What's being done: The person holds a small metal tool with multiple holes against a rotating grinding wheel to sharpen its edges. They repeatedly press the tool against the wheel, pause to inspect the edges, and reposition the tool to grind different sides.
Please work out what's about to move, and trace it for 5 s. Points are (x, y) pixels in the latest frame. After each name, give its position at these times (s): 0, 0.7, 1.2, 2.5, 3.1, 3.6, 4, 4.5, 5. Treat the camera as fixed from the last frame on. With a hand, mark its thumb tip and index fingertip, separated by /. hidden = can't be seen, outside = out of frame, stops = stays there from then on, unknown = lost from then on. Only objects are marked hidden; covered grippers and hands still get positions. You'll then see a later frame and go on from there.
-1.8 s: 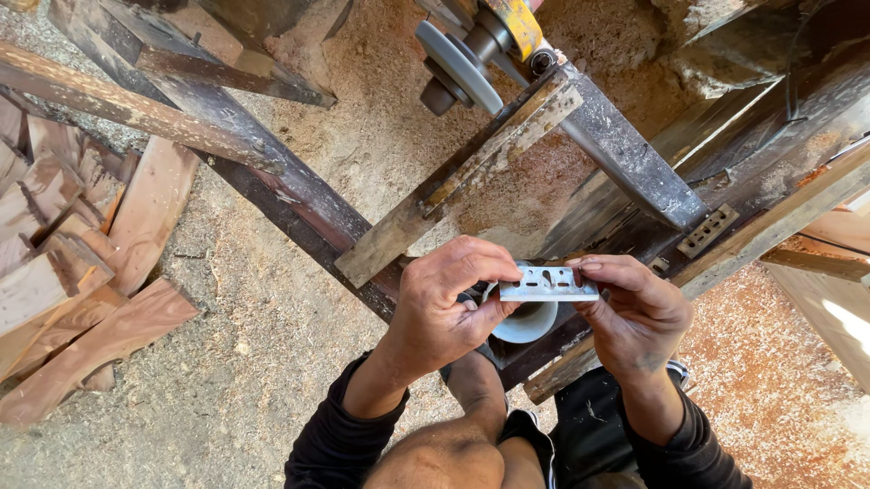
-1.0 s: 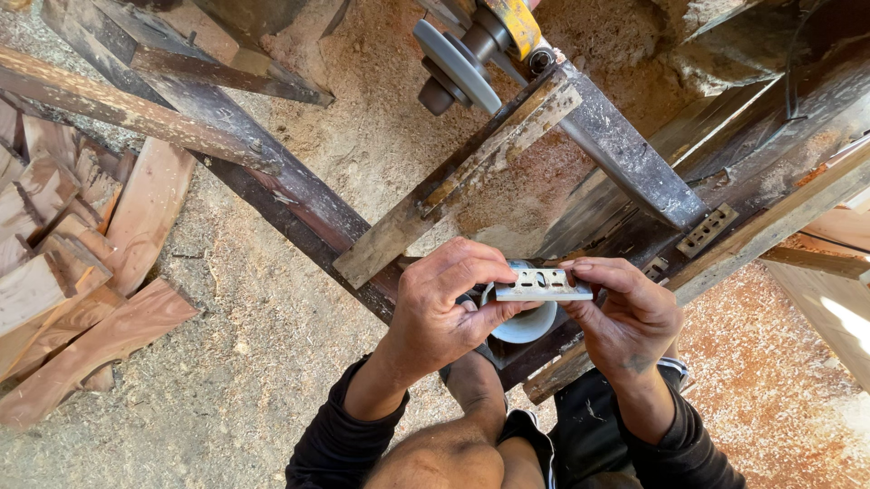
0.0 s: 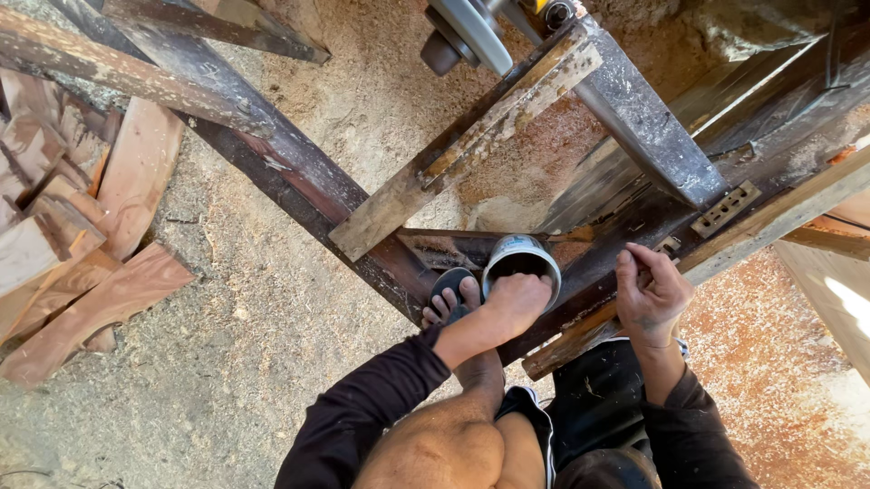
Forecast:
small metal blade with holes: hidden hidden hidden (432, 87) (439, 82) (448, 77) (443, 72) (431, 93) (437, 93)
left hand: (540, 294)/(540, 286) (511, 293)/(510, 294) (487, 307)/(480, 302) (409, 110)/(397, 114) (423, 97)/(408, 107) (433, 95)/(417, 101) (429, 88)/(419, 95) (414, 113)/(402, 122) (417, 114)/(405, 123)
right hand: (623, 253)/(628, 248) (595, 265)/(597, 256) (536, 279)/(540, 246) (451, 96)/(460, 63) (455, 80)/(465, 58) (468, 70)/(477, 45) (456, 79)/(476, 47) (433, 113)/(453, 73) (467, 95)/(458, 72)

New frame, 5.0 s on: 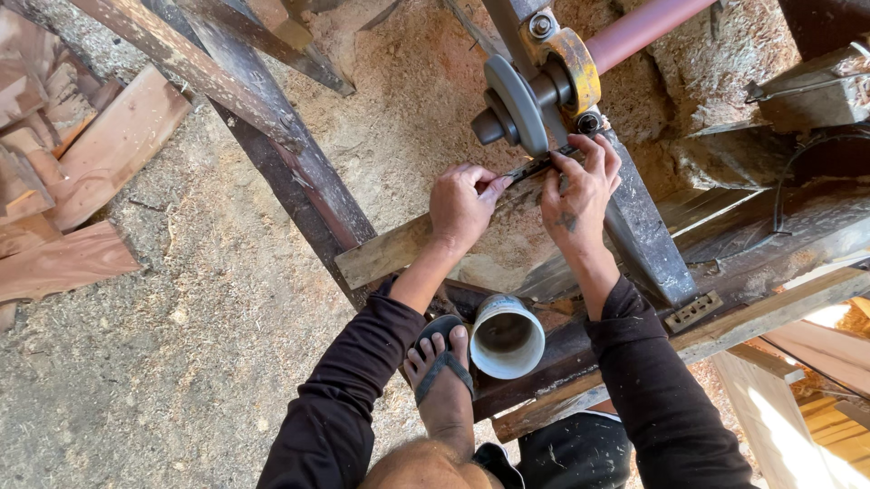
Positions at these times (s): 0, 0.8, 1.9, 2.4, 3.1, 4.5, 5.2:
small metal blade with holes: (530, 168) (551, 157) (531, 167) (552, 153) (559, 151) (546, 156) (561, 150)
left hand: (510, 180)/(495, 184) (527, 175)/(508, 171) (513, 180)/(495, 183) (535, 169)/(518, 169) (540, 171)/(521, 168) (529, 169)/(518, 172) (538, 171)/(523, 167)
right hand: (554, 176)/(551, 157) (563, 157)/(588, 137) (527, 175)/(559, 150) (549, 164)/(572, 141) (561, 156)/(586, 134) (549, 164)/(574, 140) (565, 154)/(590, 132)

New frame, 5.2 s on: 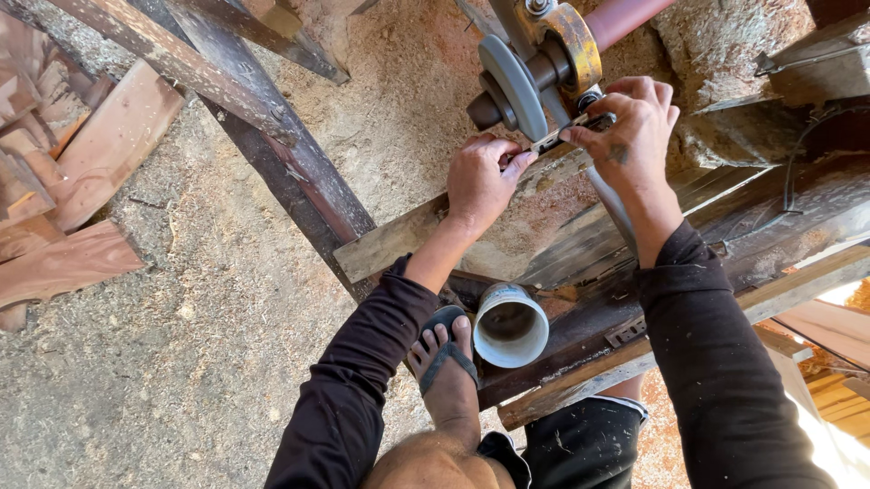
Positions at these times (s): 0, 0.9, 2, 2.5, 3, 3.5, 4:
small metal blade with holes: (557, 137) (531, 152) (558, 137) (543, 144) (534, 150) (541, 147) (556, 137)
left hand: (534, 160)/(518, 156) (507, 170)/(493, 172) (528, 161)/(512, 157) (526, 156)/(513, 157) (508, 168)/(495, 171) (523, 160)/(510, 161) (526, 163)/(510, 158)
right hand: (562, 140)/(588, 116) (526, 162)/(573, 114) (563, 138)/(595, 118) (547, 148)/(573, 122) (531, 161)/(570, 129) (543, 151)/(570, 124) (562, 140)/(593, 116)

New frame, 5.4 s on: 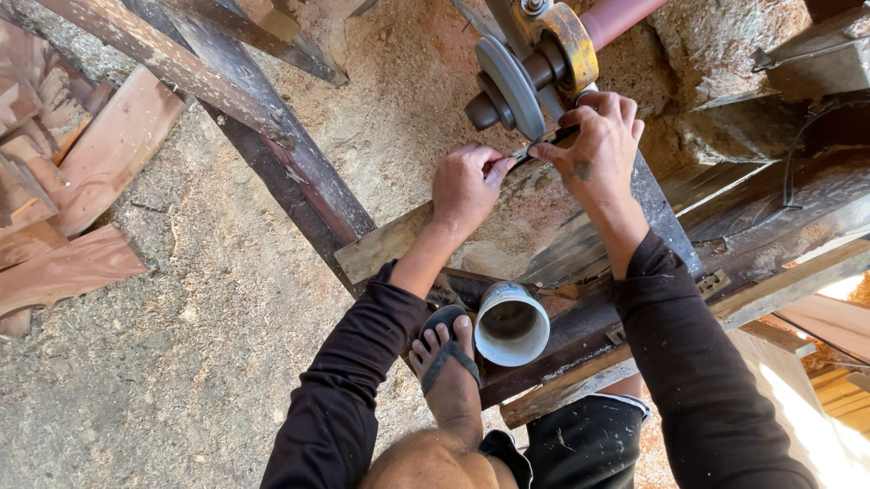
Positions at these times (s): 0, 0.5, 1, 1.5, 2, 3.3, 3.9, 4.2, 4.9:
small metal blade with holes: (531, 148) (551, 136) (549, 137) (537, 142) hidden (659, 336) (657, 338) (656, 340) (650, 349)
left hand: (513, 163)/(501, 165) (525, 161)/(510, 157) (533, 154)/(516, 153) (513, 158)/(498, 166) (513, 187)/(501, 188) (649, 363)/(655, 342) (633, 354)/(646, 333) (634, 355)/(648, 334) (630, 372)/(635, 348)
right hand: (531, 156)/(564, 126) (557, 139)/(588, 115) (550, 144)/(575, 118) (590, 188)/(607, 180) (616, 271)/(637, 253) (675, 341)/(679, 311) (677, 355)/(697, 322) (676, 357)/(699, 325) (669, 363)/(691, 332)

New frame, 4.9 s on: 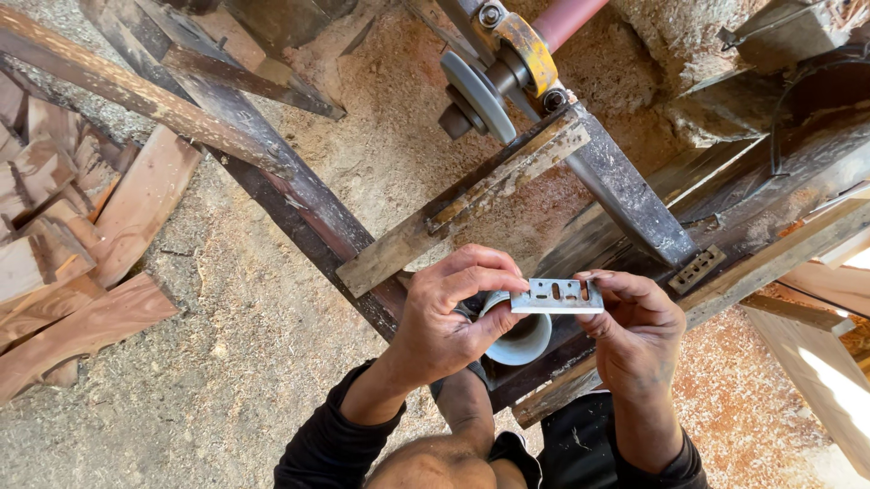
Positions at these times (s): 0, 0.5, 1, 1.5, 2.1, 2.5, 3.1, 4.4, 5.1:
small metal blade with holes: (556, 295) (561, 293) (547, 283) hidden hidden hidden (496, 288) (479, 133) (479, 123)
left hand: (526, 311)/(522, 288) (547, 302)/(532, 294) (544, 282)/(538, 275) (528, 322)/(528, 313) (519, 311)/(519, 311) (512, 317)/(513, 316) (499, 295)/(500, 283) (457, 149)/(450, 151) (467, 134)/(451, 138)
right hand: (588, 311)/(603, 280) (582, 304)/(594, 289) (579, 292)/(574, 290) (580, 306)/(585, 300) (564, 303)/(571, 297) (559, 306)/(566, 299) (519, 308)/(525, 269) (494, 142)/(505, 118) (490, 128)/(506, 108)

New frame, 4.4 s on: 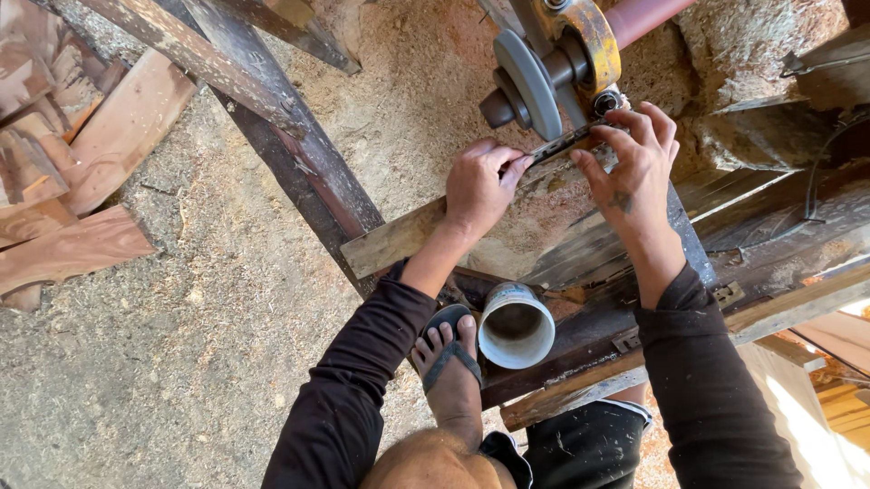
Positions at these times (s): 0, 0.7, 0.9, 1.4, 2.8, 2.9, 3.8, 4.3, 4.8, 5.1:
small metal blade with holes: (560, 144) (561, 132) (559, 133) (540, 153) (567, 138) (565, 138) (541, 153) (556, 141) (570, 138) (572, 137)
left hand: (532, 158)/(521, 158) (549, 145)/(526, 144) (548, 147)/(528, 144) (518, 162)/(507, 164) (538, 161)/(519, 159) (542, 162)/(521, 157) (521, 168)/(505, 168) (539, 161)/(520, 157) (543, 162)/(522, 156) (549, 159)/(531, 156)
right hand: (574, 157)/(594, 132) (569, 138)/(592, 119) (567, 140)/(589, 122) (542, 153)/(567, 132) (580, 135)/(603, 110) (576, 139)/(597, 115) (542, 162)/(575, 122) (558, 149)/(582, 123) (582, 136)/(606, 113) (577, 139)/(601, 115)

